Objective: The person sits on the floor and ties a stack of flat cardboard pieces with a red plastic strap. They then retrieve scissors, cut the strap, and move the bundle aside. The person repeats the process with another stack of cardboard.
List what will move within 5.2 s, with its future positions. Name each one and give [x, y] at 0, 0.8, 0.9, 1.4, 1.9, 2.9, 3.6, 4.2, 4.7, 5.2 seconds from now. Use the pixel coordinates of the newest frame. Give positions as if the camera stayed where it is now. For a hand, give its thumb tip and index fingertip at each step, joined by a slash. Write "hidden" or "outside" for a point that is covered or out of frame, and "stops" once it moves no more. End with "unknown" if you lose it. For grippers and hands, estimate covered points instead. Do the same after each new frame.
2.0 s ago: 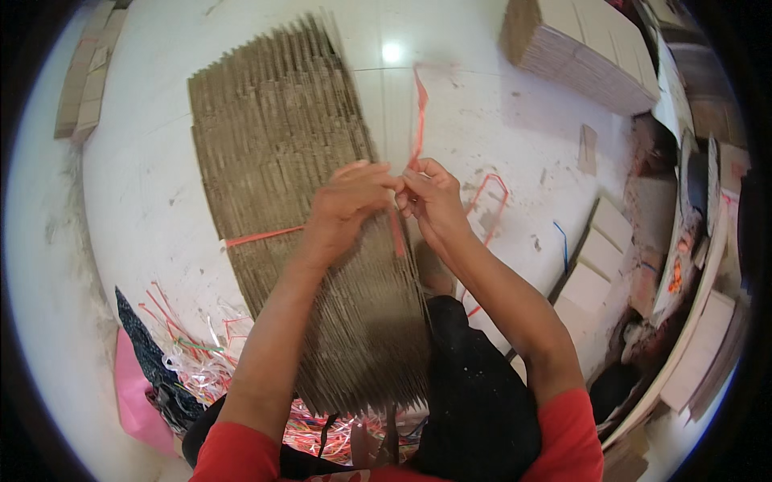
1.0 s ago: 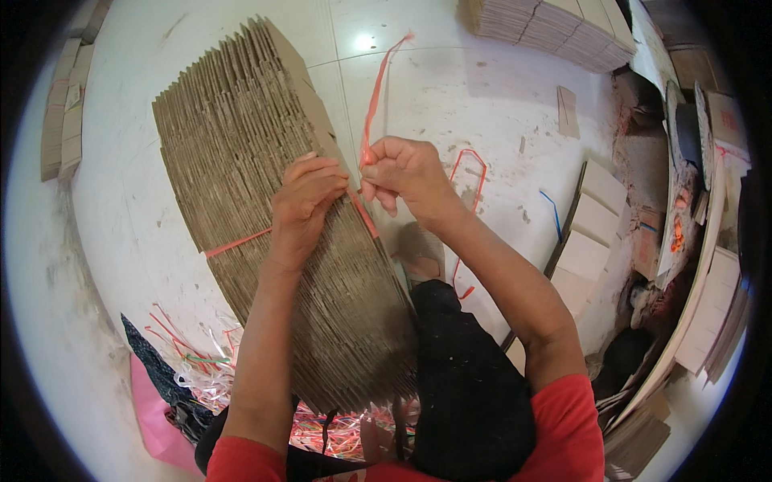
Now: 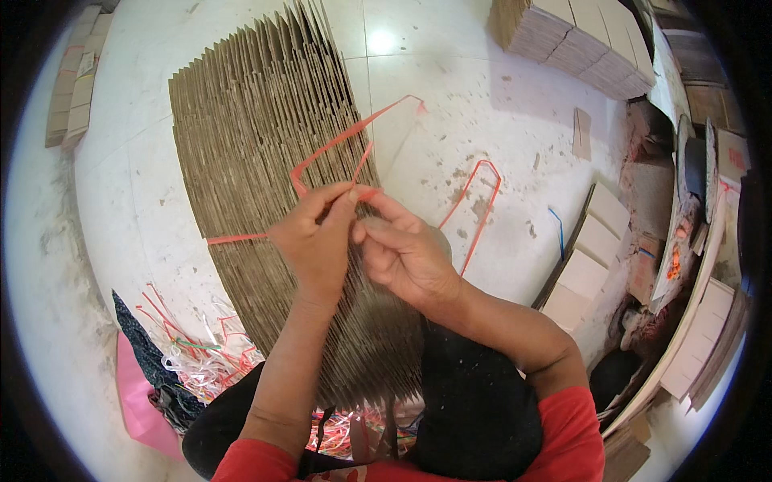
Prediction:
red plastic strap: [356, 193] [324, 215] [338, 213] [354, 203] [338, 209] [334, 212] [337, 210] [331, 212] [292, 220] [339, 209]
left hand: [348, 195]/[347, 187] [307, 229]/[304, 225] [327, 231]/[318, 227] [344, 188]/[334, 219] [324, 195]/[316, 219] [321, 187]/[316, 215] [321, 186]/[316, 216] [302, 180]/[307, 211] [403, 170]/[385, 194] [392, 148]/[391, 133]
right hand: [376, 217]/[355, 194] [399, 199]/[402, 206] [402, 191]/[401, 203] [376, 159]/[396, 173] [387, 195]/[388, 197] [390, 149]/[383, 163] [386, 175]/[386, 188] [361, 167]/[378, 191] [367, 180]/[364, 190] [369, 193]/[361, 195]

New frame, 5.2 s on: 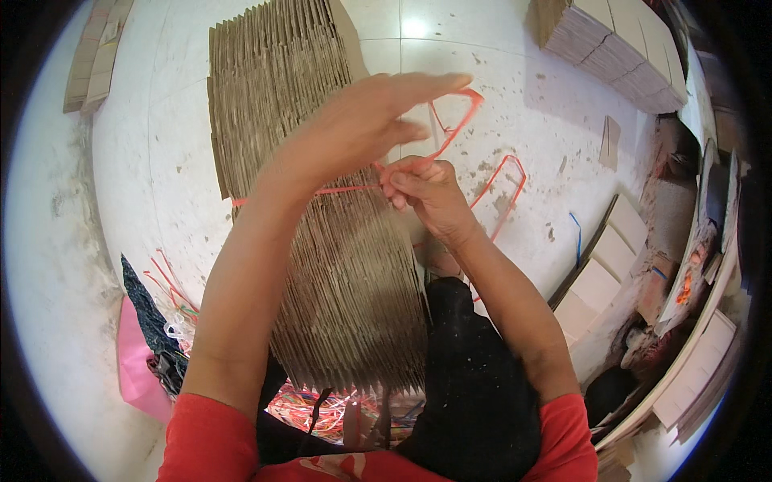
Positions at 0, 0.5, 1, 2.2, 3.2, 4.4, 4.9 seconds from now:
stack of flat cardboard pieces: [316, 193] [316, 193] [316, 193] [316, 193] [309, 190] [259, 213] [258, 206]
red plastic strap: [362, 188] [386, 188] [385, 188] [377, 180] [333, 103] stops
red plastic strap: [515, 159] [515, 159] [515, 159] [515, 159] [515, 159] [329, 228] [313, 232]
left hand: [424, 130]/[424, 116] [382, 204]/[379, 199] [377, 175]/[382, 166] [331, 192]/[323, 173] [288, 277]/[272, 231] [275, 246]/[280, 255] [269, 246]/[276, 255]
right hand: [394, 175]/[386, 176] [397, 183]/[388, 181] [392, 177]/[394, 173] [484, 129]/[465, 146] [389, 205]/[416, 140] [299, 297]/[287, 270] [296, 295]/[287, 274]

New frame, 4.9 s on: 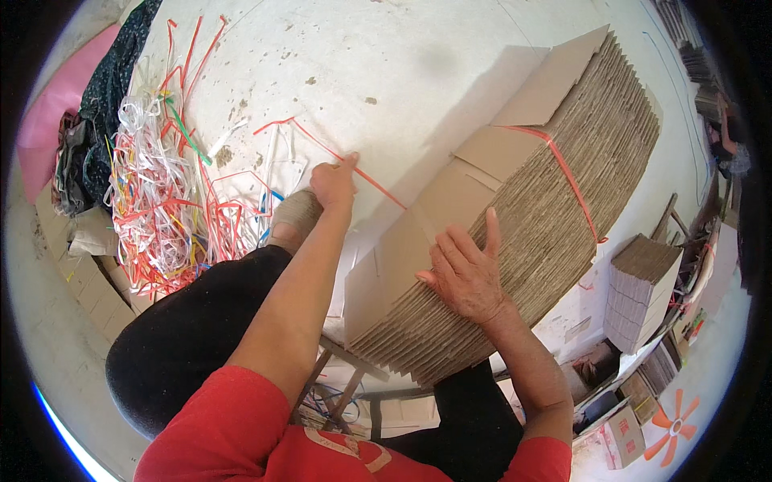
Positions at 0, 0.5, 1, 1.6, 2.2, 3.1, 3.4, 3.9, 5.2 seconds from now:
stack of flat cardboard pieces: [519, 205] [522, 203] [524, 203] [532, 211] stops
red plastic strap: [359, 172] [388, 170] [416, 105] [515, 213] [560, 215] [516, 264] [483, 254] [500, 265] [519, 254]
left hand: [355, 161]/[352, 175] [383, 156]/[383, 159] [412, 90]/[407, 91] [528, 233]/[530, 227] [614, 292]/[616, 287] [549, 283]/[558, 286] [545, 281]/[554, 285] [543, 286]/[553, 288] [561, 281]/[558, 278]
right hand: [423, 275]/[440, 253] [426, 278]/[439, 257] [426, 280]/[439, 263] [423, 277]/[431, 264] [517, 329]/[532, 313] [515, 300]/[520, 290] [504, 282]/[503, 285] [539, 277]/[534, 282] [555, 309]/[554, 281]

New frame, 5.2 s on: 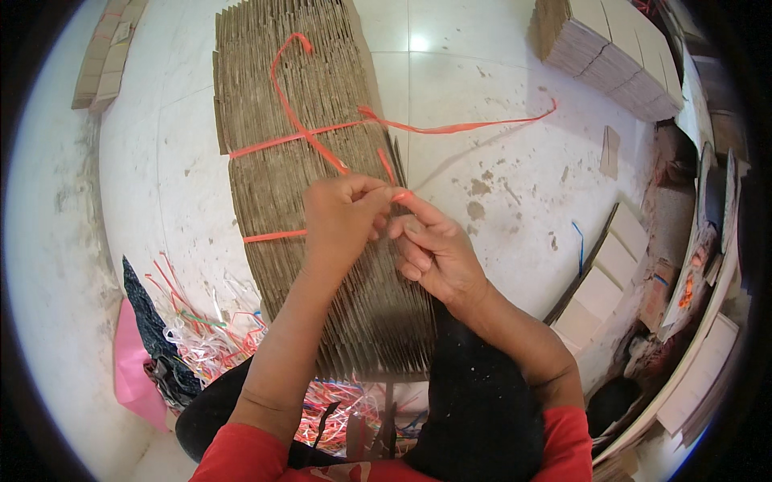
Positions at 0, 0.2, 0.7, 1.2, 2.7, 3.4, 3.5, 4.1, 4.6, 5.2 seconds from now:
red plastic strap: [396, 194] [397, 192] [383, 207] [391, 202] [362, 208] [351, 206] [352, 206] [406, 193] [384, 209] [416, 195]
left hand: [386, 191]/[387, 190] [388, 188]/[388, 196] [363, 218]/[355, 217] [371, 180]/[364, 213] [359, 204]/[347, 225] [337, 189]/[330, 224] [335, 188]/[329, 223] [454, 170]/[429, 175] [458, 155]/[435, 150] [386, 209]/[389, 198]
right hand: [413, 220]/[395, 194] [408, 222]/[396, 190] [427, 205]/[435, 214] [432, 159]/[437, 187] [410, 176]/[416, 208] [408, 175]/[417, 207] [408, 176]/[420, 208] [403, 193]/[397, 196] [400, 202]/[395, 201] [409, 208]/[402, 205]

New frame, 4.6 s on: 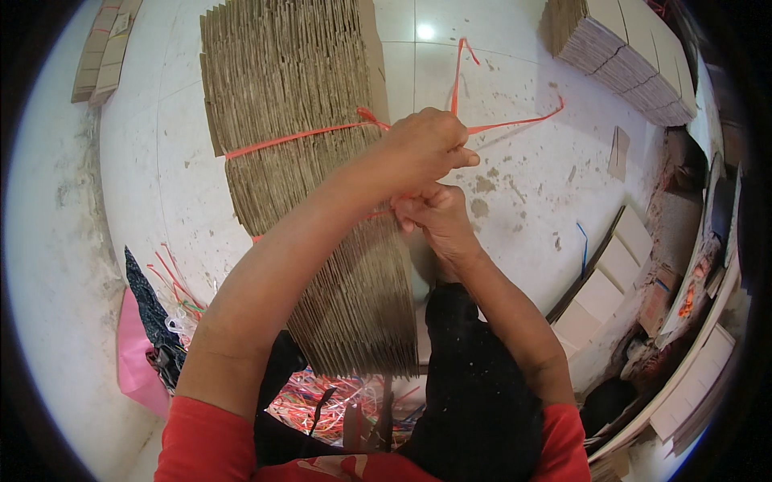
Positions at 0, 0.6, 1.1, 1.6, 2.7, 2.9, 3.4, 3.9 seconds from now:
red plastic strap: [384, 214] [420, 203] [415, 218] [401, 207] [393, 207] [395, 209] outside outside
left hand: [463, 157]/[440, 150] [387, 211]/[390, 200] [393, 235]/[394, 225] [390, 205]/[397, 193] [382, 201]/[381, 197] [369, 208]/[366, 203] [306, 221]/[277, 181] [264, 226]/[267, 204]
right hand: [401, 203]/[397, 201] [411, 209]/[403, 206] [409, 219]/[409, 213] [403, 202]/[408, 201] [406, 203]/[408, 203] [415, 204]/[416, 209] [440, 228]/[437, 240] [372, 256]/[396, 189]

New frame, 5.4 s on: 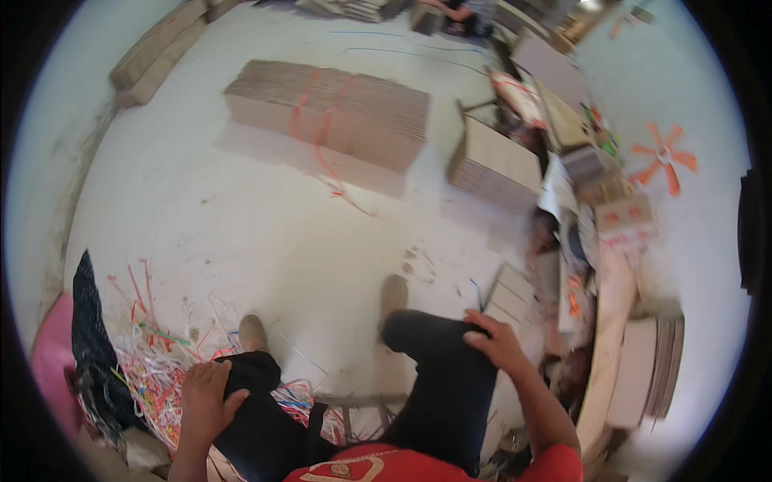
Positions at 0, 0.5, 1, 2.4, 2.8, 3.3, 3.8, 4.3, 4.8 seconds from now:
left hand: [249, 398]/[227, 368] [248, 416]/[245, 393] [243, 365]/[228, 344] [511, 203]/[501, 204] [549, 251]/[540, 250] [584, 355]/[576, 351] [605, 391]/[598, 388] [603, 400]/[596, 396] [605, 400]/[597, 396]
right hand: [466, 335]/[472, 309] [454, 418]/[450, 394] [460, 435]/[460, 426] [497, 476]/[486, 473] outside unknown

